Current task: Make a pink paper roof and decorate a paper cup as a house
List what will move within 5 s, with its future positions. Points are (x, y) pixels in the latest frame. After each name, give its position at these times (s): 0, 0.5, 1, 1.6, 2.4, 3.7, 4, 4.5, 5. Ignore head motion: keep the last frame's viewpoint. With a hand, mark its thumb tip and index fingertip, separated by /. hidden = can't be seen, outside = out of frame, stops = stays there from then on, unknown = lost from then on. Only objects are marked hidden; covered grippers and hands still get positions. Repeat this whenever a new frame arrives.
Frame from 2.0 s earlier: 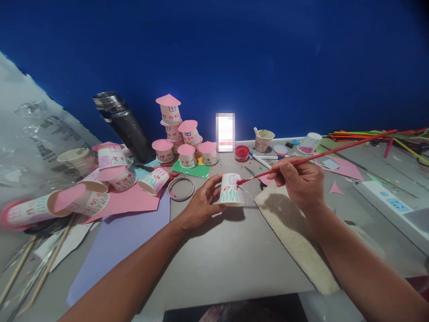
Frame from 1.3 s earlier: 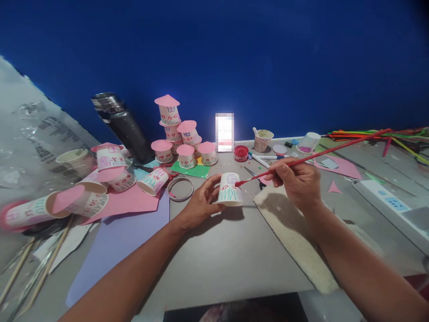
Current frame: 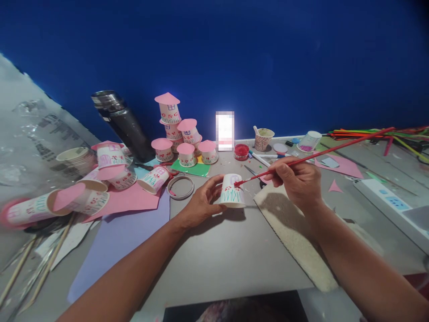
white paper cup with drawn flowers and grass: (232, 191) (231, 191) (231, 190) (230, 188) (225, 184) (221, 182) (222, 183) stops
long red paintbrush: (314, 156) (315, 154) (315, 153) (315, 152) (303, 151) (240, 117) stops
white marker with blue cap: hidden hidden hidden hidden hidden hidden (296, 171) (293, 173) (307, 157)
left hand: (229, 210)/(231, 179) (228, 210)/(229, 178) (228, 210)/(229, 178) (228, 207)/(226, 176) (225, 200)/(219, 171) (222, 194)/(214, 171) (222, 194)/(215, 171) (223, 195)/(218, 173) (218, 191)/(225, 174)
right hand: (276, 162)/(269, 171) (281, 159)/(274, 168) (281, 159)/(274, 169) (287, 156)/(277, 165) (291, 139)/(283, 151) (275, 153)/(278, 159) (303, 168)/(302, 170) (298, 173)/(292, 172) (301, 159)/(298, 161)

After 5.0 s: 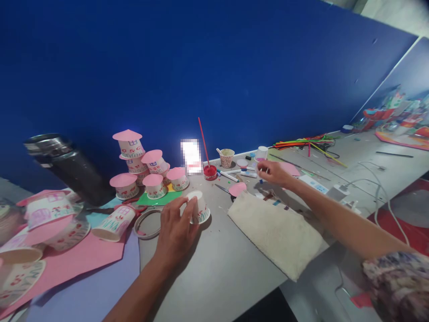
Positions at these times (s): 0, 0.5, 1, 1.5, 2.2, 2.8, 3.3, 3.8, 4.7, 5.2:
white paper cup with drawn flowers and grass: (198, 207) (204, 218) stops
white marker with blue cap: (258, 169) (229, 185) (229, 209) (227, 210) (224, 213) (242, 185) (225, 193) stops
white marker with pink end: hidden hidden (255, 170) (255, 170) (255, 170) hidden hidden hidden (254, 212) (290, 148)
left hand: (193, 217)/(196, 198) (206, 228)/(205, 208) (218, 231)/(216, 240) (222, 229)/(218, 250) (222, 229)/(224, 248) (231, 243)/(229, 258) (230, 251)/(229, 265) (230, 249)/(230, 262) (233, 230)/(231, 242) (195, 249)/(179, 276)
right hand: (257, 171)/(255, 173) (227, 182)/(226, 180) (218, 214)/(221, 221) (219, 208)/(222, 217) (216, 215)/(221, 221) (237, 175)/(238, 177) (250, 166)/(252, 167) (256, 173)/(258, 167) (244, 219)/(242, 220) (302, 147)/(298, 172)

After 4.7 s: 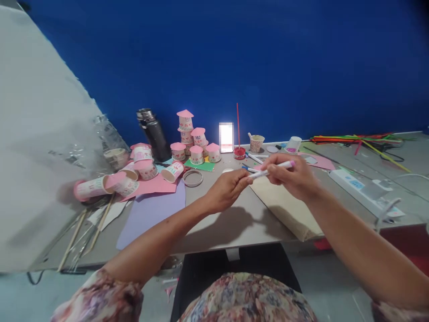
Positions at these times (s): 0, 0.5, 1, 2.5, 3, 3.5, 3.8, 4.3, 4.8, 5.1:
white marker with pink end: (271, 170) (318, 124) (293, 105) (255, 156) (253, 153) (254, 157) (258, 156) (259, 158) (256, 159) (255, 160)
left hand: (253, 176)/(249, 188) (226, 179)/(213, 196) (211, 196)/(205, 201) (233, 195)/(233, 172) (224, 178)/(220, 157) (221, 183)/(221, 160) (220, 183)/(220, 160) (227, 182)/(220, 161) stops
right hand: (263, 164)/(261, 172) (321, 114)/(317, 140) (301, 92)/(296, 107) (252, 142)/(251, 155) (248, 145)/(251, 155) (245, 154)/(245, 158) (249, 153)/(247, 158) (249, 156)/(248, 161) (246, 158)/(245, 162) (245, 159)/(244, 163)

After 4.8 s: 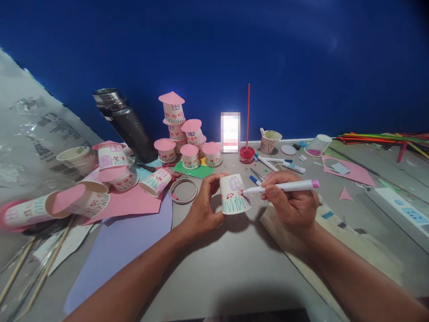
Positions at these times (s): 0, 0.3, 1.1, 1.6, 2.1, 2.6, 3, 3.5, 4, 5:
white paper cup with drawn flowers and grass: (234, 194) (234, 194) (235, 194) (228, 188) (228, 188) (225, 202) stops
white marker with pink end: (282, 187) (280, 188) (280, 185) (277, 175) (275, 175) (269, 171) (269, 169) (248, 206) (243, 206) (318, 183)
small pink marker cap: hidden hidden hidden hidden hidden (199, 229) (201, 222) (214, 228) (217, 221) hidden
left hand: (231, 210)/(225, 180) (231, 210)/(225, 180) (231, 210)/(226, 179) (220, 199)/(227, 177) (226, 201)/(226, 177) (219, 191)/(215, 181) (199, 228)/(198, 230) (221, 240)/(220, 231) (222, 226)/(224, 225) (218, 202)/(228, 202)
right hand: (265, 185)/(263, 191) (263, 186)/(261, 192) (265, 183)/(263, 191) (264, 173)/(263, 180) (260, 174)/(260, 179) (255, 175)/(254, 174) (257, 171)/(257, 175) (237, 221)/(238, 218) (232, 218)/(235, 214) (273, 163)/(274, 164)

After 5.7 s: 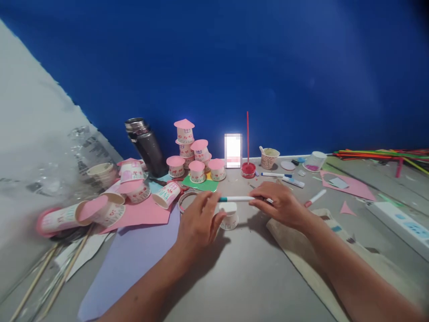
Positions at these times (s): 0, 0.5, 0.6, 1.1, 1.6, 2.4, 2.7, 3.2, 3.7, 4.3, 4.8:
white paper cup with drawn flowers and grass: (229, 216) (229, 216) (229, 216) (229, 216) (228, 207) (226, 207) (227, 209) (229, 211) (229, 211) (227, 208) (225, 213)
white marker with green end: (244, 199) (256, 215) (258, 213) (275, 182) (269, 184) (275, 191) (272, 198) (270, 199) (270, 199) (275, 194) (277, 202)
small green marker cap: (223, 199) (232, 225) hidden hidden hidden hidden hidden hidden hidden hidden hidden
left hand: (222, 211)/(221, 195) (238, 226)/(234, 240) (230, 218)/(224, 237) (210, 207)/(211, 210) (226, 220)/(228, 192) (230, 224)/(218, 189) (233, 228)/(219, 192) (234, 229)/(221, 193) (234, 231)/(221, 193) (234, 239)/(224, 195) (226, 243)/(231, 199)
right hand: (250, 200)/(250, 200) (238, 213)/(236, 226) (257, 196)/(259, 209) (264, 172)/(265, 181) (256, 178)/(261, 185) (264, 191)/(263, 197) (258, 200)/(258, 206) (256, 201)/(256, 207) (256, 199)/(257, 206) (263, 192)/(263, 199) (260, 202)/(258, 209)

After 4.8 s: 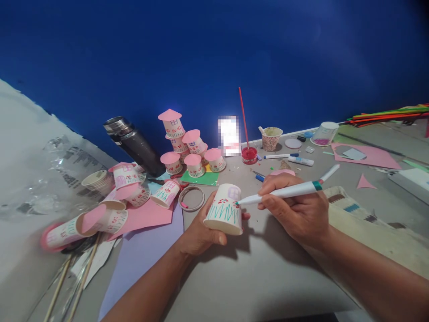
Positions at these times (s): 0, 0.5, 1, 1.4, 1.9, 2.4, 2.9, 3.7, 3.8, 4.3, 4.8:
white paper cup with drawn flowers and grass: (225, 209) (225, 209) (225, 209) (230, 209) (235, 213) (235, 213) (240, 214) (243, 218) stops
white marker with green end: (280, 194) (279, 192) (282, 190) (283, 190) (278, 196) (277, 194) (283, 193) (275, 205) (275, 205) (273, 205) (286, 194)
left hand: (227, 244)/(231, 192) (228, 244)/(230, 188) (227, 245)/(230, 189) (237, 247)/(232, 193) (241, 252)/(235, 196) (242, 252)/(235, 196) (248, 247)/(236, 197) (251, 250)/(241, 202) stops
right hand: (260, 195)/(259, 203) (261, 193)/(260, 200) (262, 191)/(262, 198) (263, 192)/(264, 196) (261, 195)/(261, 206) (259, 195)/(261, 207) (263, 194)/(266, 201) (258, 207)/(259, 218) (258, 207)/(258, 218) (256, 207)/(258, 218) (266, 196)/(269, 207)

